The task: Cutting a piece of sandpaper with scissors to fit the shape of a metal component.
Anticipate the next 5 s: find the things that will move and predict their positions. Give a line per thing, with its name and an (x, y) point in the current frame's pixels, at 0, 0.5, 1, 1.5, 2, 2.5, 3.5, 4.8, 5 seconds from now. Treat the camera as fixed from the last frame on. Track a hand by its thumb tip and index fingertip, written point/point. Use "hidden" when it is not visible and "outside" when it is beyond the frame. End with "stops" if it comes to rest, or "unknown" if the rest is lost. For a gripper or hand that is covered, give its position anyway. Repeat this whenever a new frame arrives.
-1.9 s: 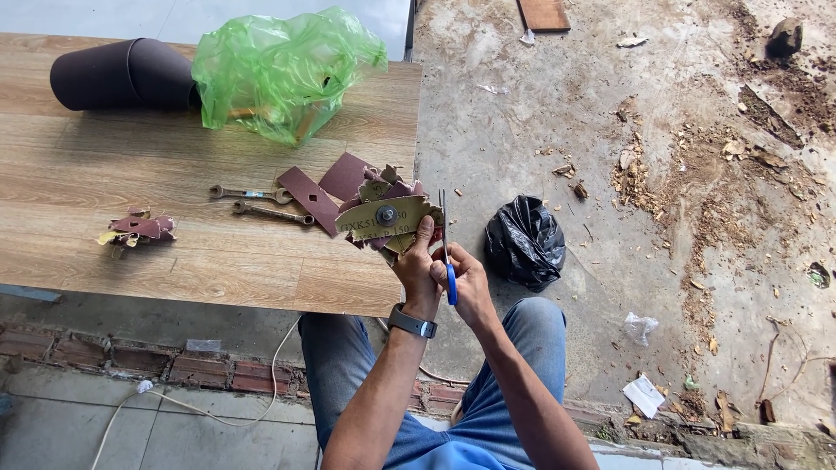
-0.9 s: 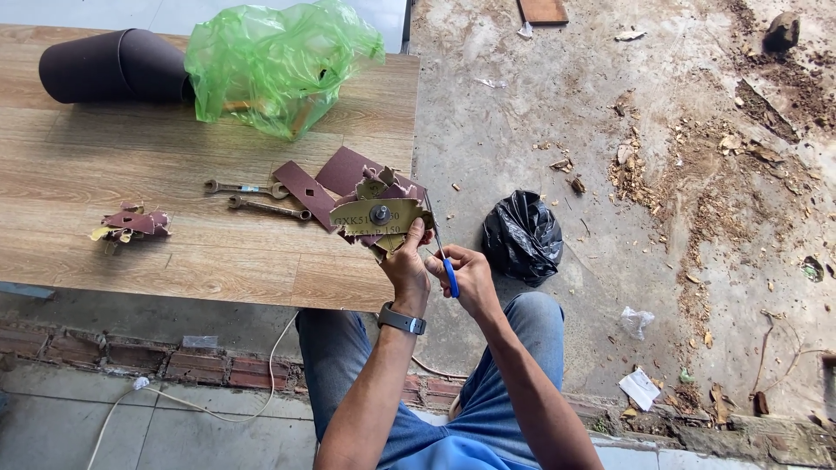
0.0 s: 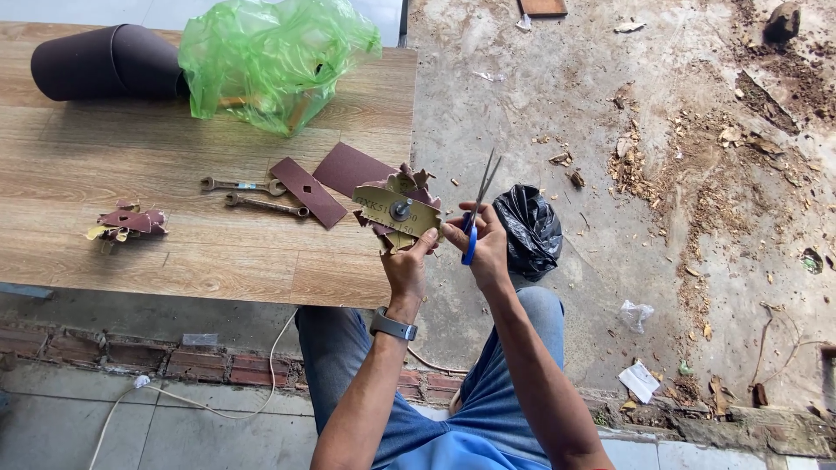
blue-handled scissors: (475, 211) (477, 201) (447, 244) (438, 252) (443, 242) (478, 236) (461, 231) stops
left hand: (438, 228)/(404, 209) (377, 248)/(402, 227) (400, 220)/(390, 215) (407, 217)/(396, 212) (414, 213)/(408, 216) (405, 212)/(398, 207) (411, 217)/(407, 217) (417, 211)/(409, 208) (417, 210)/(408, 207)
right hand: (440, 226)/(460, 204) (441, 225)/(460, 202) (439, 264)/(431, 237) (431, 272)/(427, 249) (421, 260)/(441, 232) (474, 256)/(462, 223) (459, 255)/(445, 229) (460, 257)/(446, 241) (458, 255)/(442, 246)

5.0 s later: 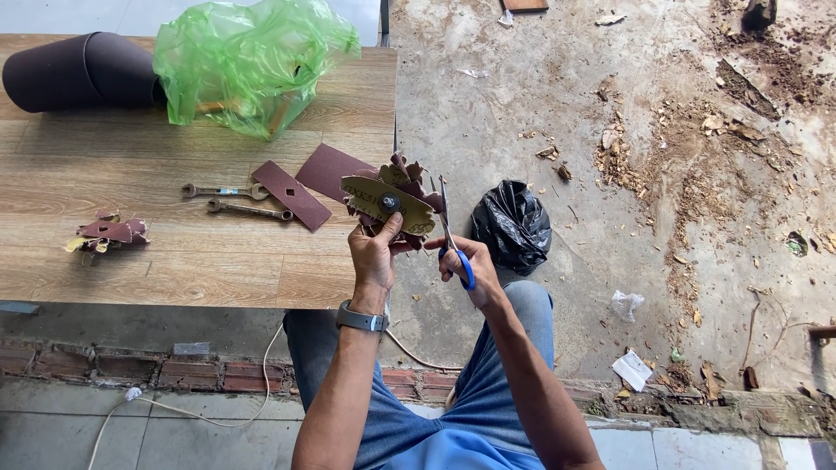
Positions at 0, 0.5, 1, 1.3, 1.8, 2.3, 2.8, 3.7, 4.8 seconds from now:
blue-handled scissors: (448, 234) (448, 232) (452, 233) (455, 232) (477, 212) (472, 216) (460, 215) (428, 261) (435, 253)
sandpaper flap wheel on metal bolt: (391, 204) (395, 208) (398, 206) (403, 207) (396, 208) (407, 219) (402, 206) (378, 217) (390, 205)
left hand: (400, 208)/(392, 206) (400, 218)/(391, 212) (399, 225)/(391, 220) (413, 217)/(400, 202) (407, 219)/(398, 214) (407, 239)/(444, 260) (422, 219)/(412, 232) (402, 223)/(402, 241) (417, 214)/(416, 225)
right hand: (443, 252)/(428, 244) (441, 248)/(433, 246) (444, 248)/(438, 256) (449, 244)/(442, 249) (449, 231)/(455, 215) (439, 231)/(457, 217) (427, 236)/(444, 218) (408, 289)/(421, 257) (412, 289)/(430, 247)

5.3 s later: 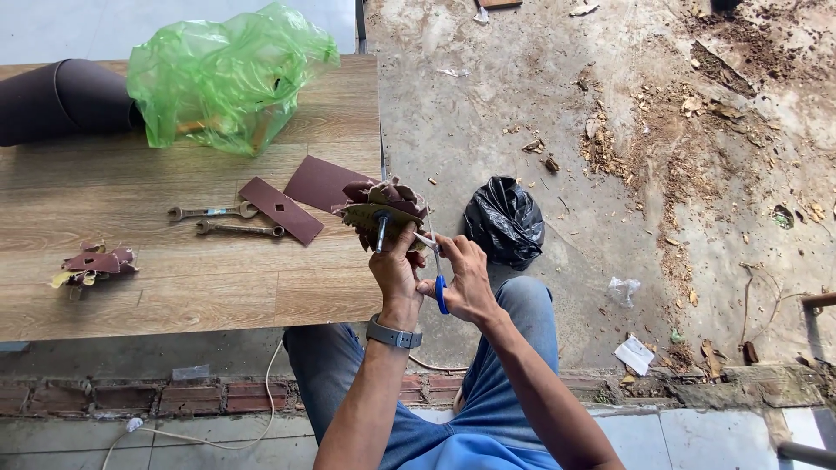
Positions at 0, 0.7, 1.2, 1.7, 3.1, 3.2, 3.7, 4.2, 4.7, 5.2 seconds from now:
blue-handled scissors: (435, 251) (435, 266) (439, 265) (431, 249) (446, 234) (453, 239) (446, 234) (442, 232) (434, 231) (458, 228)
sandpaper flap wheel on metal bolt: (383, 213) (389, 220) (400, 202) (383, 185) (397, 197) (387, 194) (398, 200) (393, 208) (386, 205) (377, 212)
left hand: (414, 224)/(411, 234) (422, 224)/(419, 240) (425, 220)/(422, 226) (410, 204)/(407, 215) (427, 215)/(424, 230) (415, 208)/(415, 223) (432, 214)/(431, 229) (427, 217)/(425, 228) (422, 218)/(419, 227) (407, 220)/(407, 228)
right hand: (413, 291)/(429, 235) (416, 291)/(415, 262) (417, 276)/(417, 266) (412, 267)/(415, 253) (428, 264)/(457, 212) (430, 270)/(462, 217) (430, 275)/(445, 214) (432, 269)/(440, 216) (427, 260)/(437, 226) (436, 249)/(438, 219)

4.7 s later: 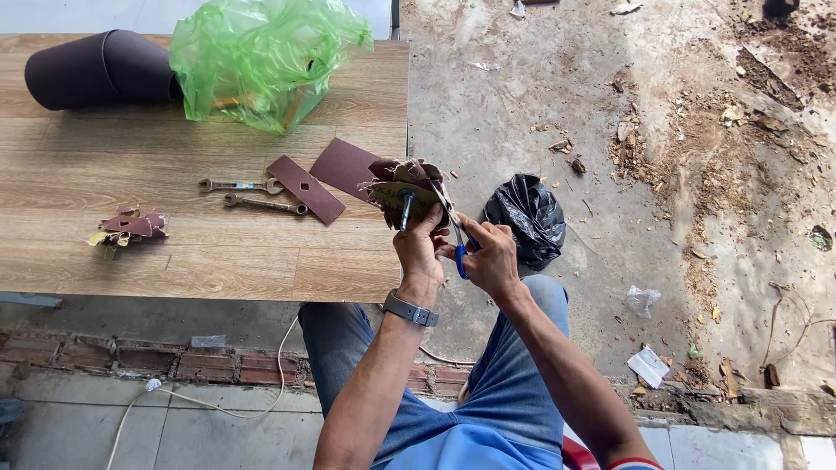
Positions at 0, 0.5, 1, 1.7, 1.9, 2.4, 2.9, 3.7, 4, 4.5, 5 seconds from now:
blue-handled scissors: (453, 221) (477, 219) (499, 199) (433, 222) (443, 244) (426, 242) (429, 248) (444, 246) (464, 235) (464, 224) (440, 257)
sandpaper flap wheel on metal bolt: (408, 192) (398, 197) (439, 236) (395, 258) (396, 252) (399, 258) (400, 260) (400, 261) (401, 245) (402, 253) (388, 257)
left hand: (442, 207)/(438, 216) (427, 208)/(426, 215) (384, 258)/(394, 267) (414, 232)/(395, 240) (413, 229)/(392, 236) (417, 235)/(395, 238) (420, 239)/(399, 240) (421, 242)/(402, 244) (412, 212)/(404, 225) (375, 229)/(380, 234) (383, 267)/(374, 242)
right hand: (443, 249)/(456, 217) (454, 238)/(458, 209) (459, 221)/(475, 198) (407, 248)/(413, 218) (433, 273)/(439, 235) (416, 273)/(419, 239) (423, 268)/(423, 270) (434, 255)/(436, 268) (452, 250)/(446, 235) (429, 244)/(445, 222) (455, 282)/(420, 250)

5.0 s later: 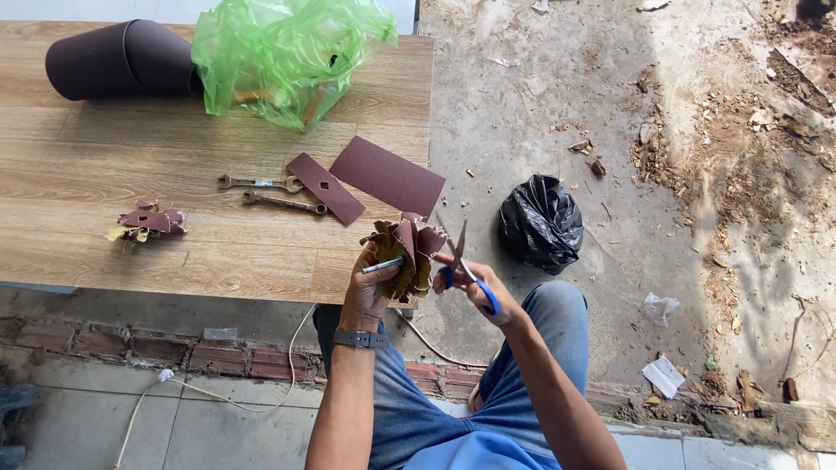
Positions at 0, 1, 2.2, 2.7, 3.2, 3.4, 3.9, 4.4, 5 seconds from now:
blue-handled scissors: (458, 260) (460, 272) (462, 270) (457, 269) (452, 261) (453, 262) (457, 269) (463, 259) (493, 241)
sandpaper flap wheel on metal bolt: (404, 257) (400, 252) (407, 255) (399, 229) (397, 233) (397, 232) (400, 232) (409, 229) (411, 223)
left hand: (398, 267)/(390, 241) (396, 259)/(383, 227) (402, 261)/(392, 227) (398, 236)/(383, 211) (400, 243)/(378, 220) (398, 239)/(383, 217) (399, 236)/(387, 216) (409, 237)/(396, 215) (411, 236)/(398, 217)
right hand: (474, 287)/(437, 252) (460, 301)/(451, 289) (454, 287)/(447, 286) (450, 290)/(439, 262) (446, 277)/(433, 266) (449, 279)/(438, 275) (443, 287)/(442, 281) (449, 270)/(450, 279) (464, 255)/(467, 235)

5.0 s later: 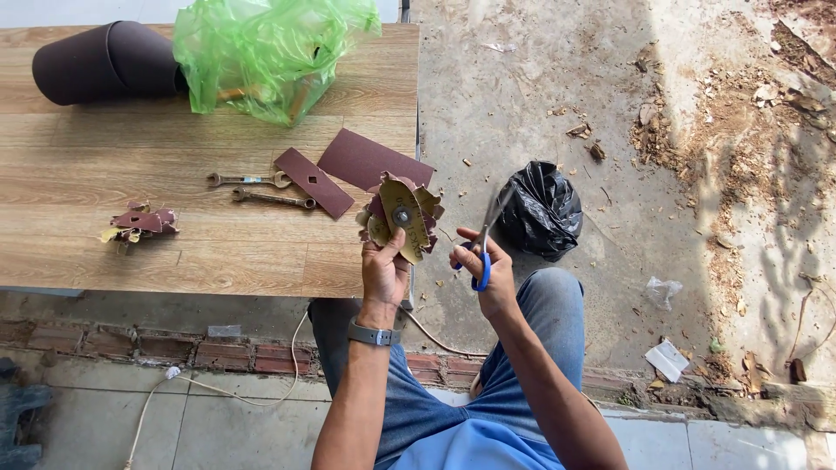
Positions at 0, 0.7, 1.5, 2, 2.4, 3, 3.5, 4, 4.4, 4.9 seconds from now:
blue-handled scissors: (485, 232) (481, 232) (485, 231) (463, 258) (450, 264) (457, 253) stops
sandpaper flap wheel on metal bolt: (402, 217) (406, 232) (420, 242) (411, 232) (409, 223) (413, 231) stops
left hand: (402, 230)/(388, 212) (423, 248)/(405, 229) (415, 241)/(433, 239) (405, 245)/(411, 249) (414, 228)/(422, 233) (422, 226)/(406, 229) (421, 231)/(402, 234) (429, 239)/(402, 234) (429, 236)/(400, 224) (424, 229)/(417, 232)
right hand: (455, 248)/(459, 228) (445, 256)/(454, 232) (452, 257)/(460, 232) (449, 282)/(444, 247) (435, 290)/(428, 263) (443, 271)/(435, 269) (448, 266)/(440, 271) (448, 274)/(443, 276) (448, 276)/(448, 282) (450, 268)/(440, 272)

